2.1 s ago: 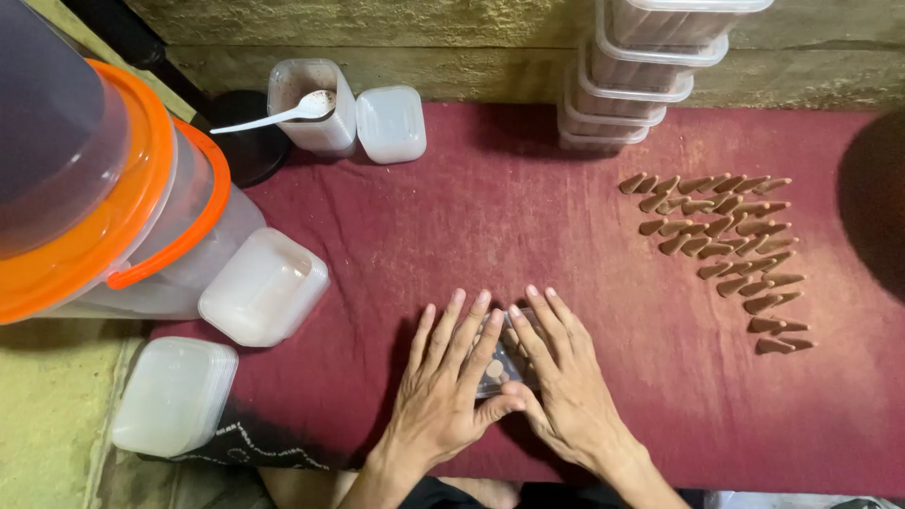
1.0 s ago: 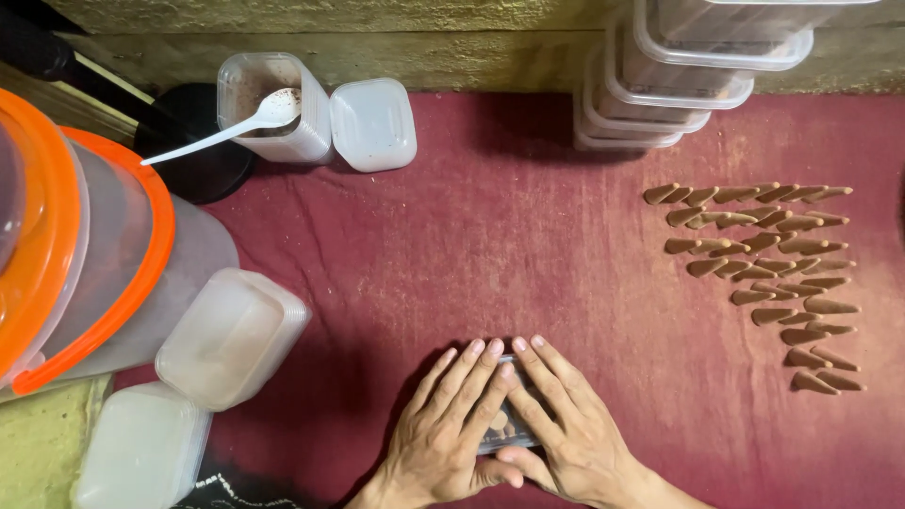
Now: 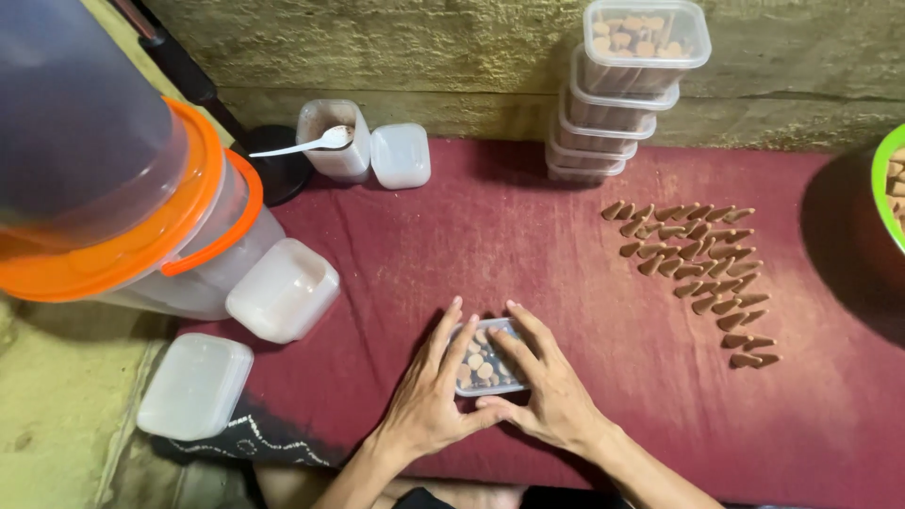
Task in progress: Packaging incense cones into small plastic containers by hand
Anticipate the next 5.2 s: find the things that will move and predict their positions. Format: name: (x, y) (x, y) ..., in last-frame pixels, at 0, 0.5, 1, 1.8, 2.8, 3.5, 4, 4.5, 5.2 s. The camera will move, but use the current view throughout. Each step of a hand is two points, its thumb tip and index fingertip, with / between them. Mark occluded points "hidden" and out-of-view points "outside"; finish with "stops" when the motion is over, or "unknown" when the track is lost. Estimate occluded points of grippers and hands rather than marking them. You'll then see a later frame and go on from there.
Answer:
lidded clear container of incense cones: (491, 356) (491, 357) (497, 335) (502, 195) (504, 143) (503, 141) (502, 136) (503, 140) (497, 134)
left hand: (508, 415)/(474, 317) (497, 397)/(469, 319) (495, 370)/(481, 300) (487, 230)/(478, 171) (492, 181)/(463, 126) (489, 179)/(465, 129) (482, 167)/(472, 124) (486, 180)/(464, 149) (487, 161)/(487, 165)
right hand: (481, 409)/(493, 331) (496, 396)/(506, 330) (506, 367)/(515, 310) (509, 232)/(515, 199) (507, 191)/(516, 163) (502, 188)/(505, 156) (507, 191)/(506, 151) (500, 194)/(508, 158) (503, 174)/(514, 165)

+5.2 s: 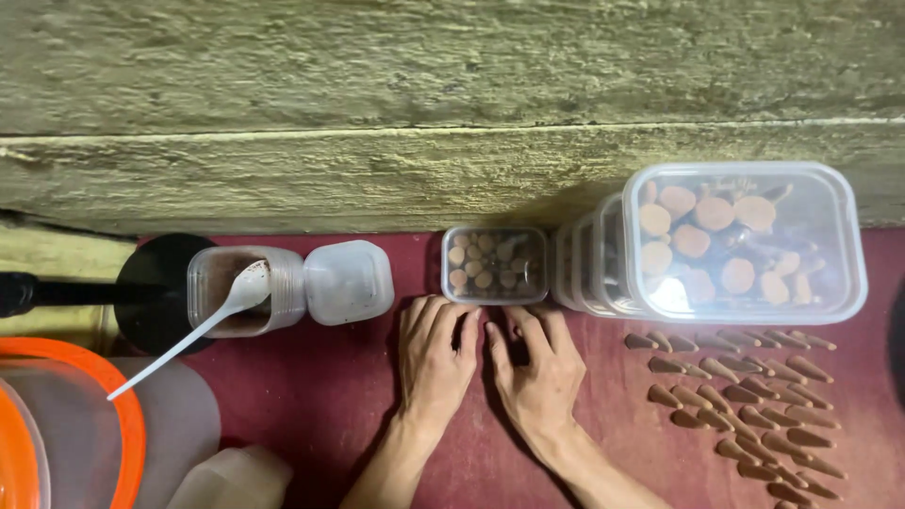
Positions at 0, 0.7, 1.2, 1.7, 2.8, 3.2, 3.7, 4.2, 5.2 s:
open clear plastic container: (233, 484) (233, 484) (233, 484) (233, 484) (252, 484) (249, 489) (247, 499) (252, 498) (254, 508)
left hand: (473, 310)/(473, 313) (460, 333)/(453, 326) outside outside outside outside outside outside outside
right hand: (495, 323)/(510, 306) (470, 330)/(478, 322) (429, 378)/(433, 347) outside/(233, 468) outside/(239, 465) outside/(241, 466) outside/(235, 483) outside/(251, 489) outside

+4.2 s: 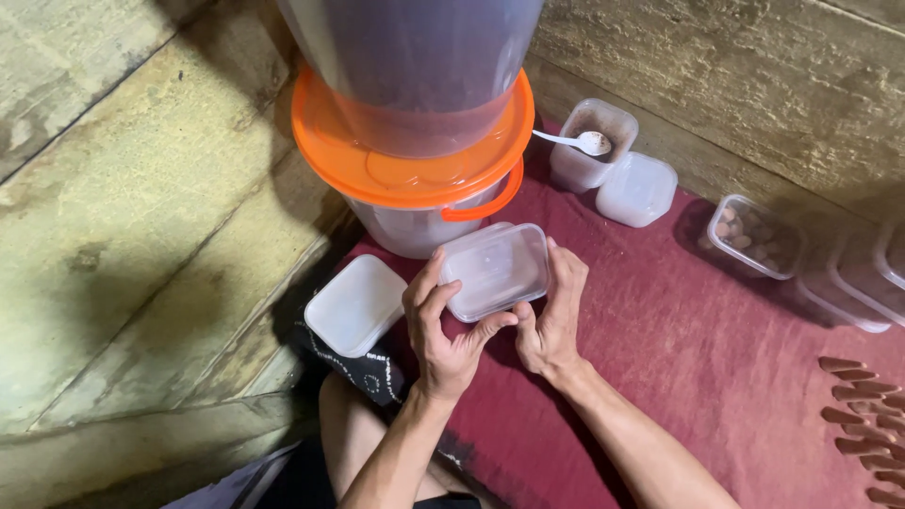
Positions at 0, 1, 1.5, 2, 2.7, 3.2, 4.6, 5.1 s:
open clear plastic container: (493, 271) (501, 280) (524, 306) (542, 338) (661, 396) (730, 419) (724, 405) (714, 409)
left hand: (515, 317)/(459, 285) (491, 308)/(436, 280) (515, 356)/(459, 286) (532, 391)/(487, 305) (615, 464)/(605, 359) (682, 503)/(678, 378) (697, 391)/(695, 360) (692, 386)/(686, 362)
right hand: (518, 311)/(550, 242) (503, 320)/(563, 269) (527, 354)/(589, 304) (546, 397)/(607, 352) (650, 447)/(730, 416) (695, 465)/(799, 440) (698, 448)/(779, 424) (754, 447)/(757, 441)

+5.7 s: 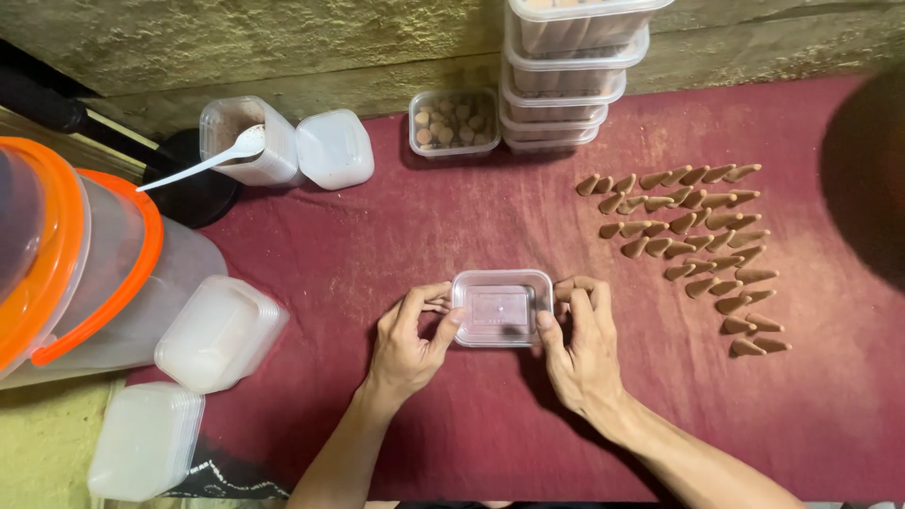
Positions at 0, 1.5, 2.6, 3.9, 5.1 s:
open clear plastic container: (502, 308) (587, 293) (588, 286) stops
brown incense cone: (611, 229) (611, 229) (602, 219) (608, 222) (551, 267)
left hand: (460, 314)/(446, 291) (534, 253)/(523, 253) (592, 226)/(604, 209) (600, 225)/(610, 215) (542, 272)/(550, 239)
right hand: (547, 313)/(549, 308) (633, 262)/(642, 282) (617, 227)/(618, 219) (613, 220)/(614, 212) (571, 285)/(566, 278)

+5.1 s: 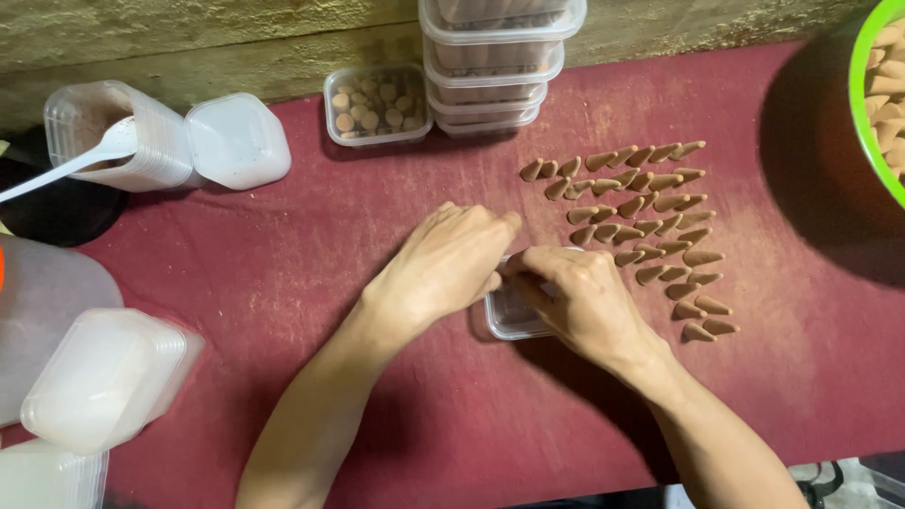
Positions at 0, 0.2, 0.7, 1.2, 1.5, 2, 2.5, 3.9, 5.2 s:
brown incense cone: (530, 170) (530, 170) (530, 170) (530, 170) (517, 170) (514, 174) (529, 254) (500, 290) (501, 295)
left hand: (490, 277)/(498, 240) (493, 280)/(501, 241) (496, 257)/(494, 230) (526, 206)/(529, 169) (514, 192)/(520, 153) (506, 201)/(525, 161) (521, 262)/(537, 251) (493, 215)/(511, 201) (527, 211)/(547, 161)
right hand: (523, 289)/(516, 284) (520, 291)/(516, 282) (517, 279)/(519, 261) (548, 199)/(557, 189) (541, 172)/(536, 156) (535, 175)/(531, 172) (533, 263)/(530, 265) (524, 296)/(520, 282) (553, 175)/(553, 166)

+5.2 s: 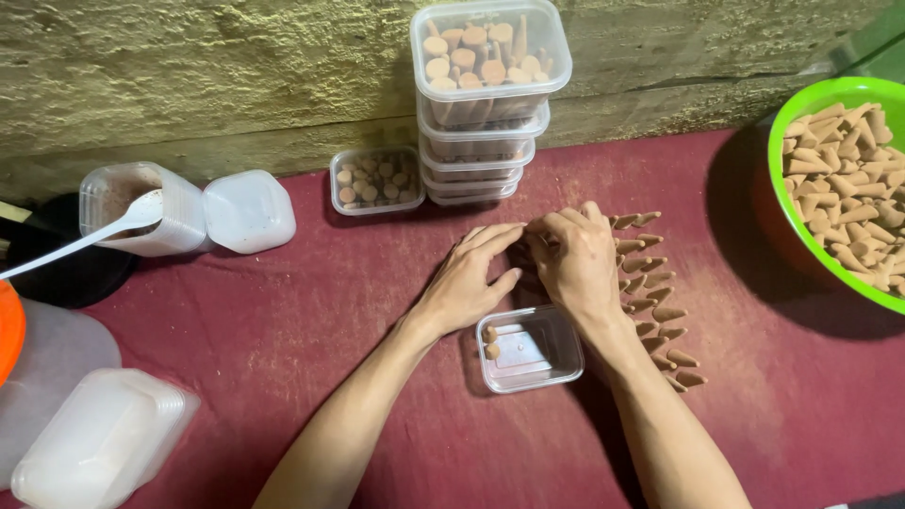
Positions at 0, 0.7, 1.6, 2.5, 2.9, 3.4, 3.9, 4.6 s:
brown incense cone: (529, 235) (523, 252) (522, 323) (500, 364) (503, 369) stops
left hand: (513, 274)/(529, 231) (512, 266)/(535, 243) (513, 328)/(527, 324) (489, 343)/(541, 307) (495, 327)/(538, 306) (499, 354)/(534, 310) (490, 326)/(525, 305) (536, 272)/(543, 240)
right hand: (535, 242)/(534, 234) (531, 253)/(534, 245) (529, 331)/(525, 325) (510, 372)/(510, 366) (505, 378)/(516, 373) (500, 372)/(515, 372) (516, 356)/(522, 349) (539, 290)/(550, 242)

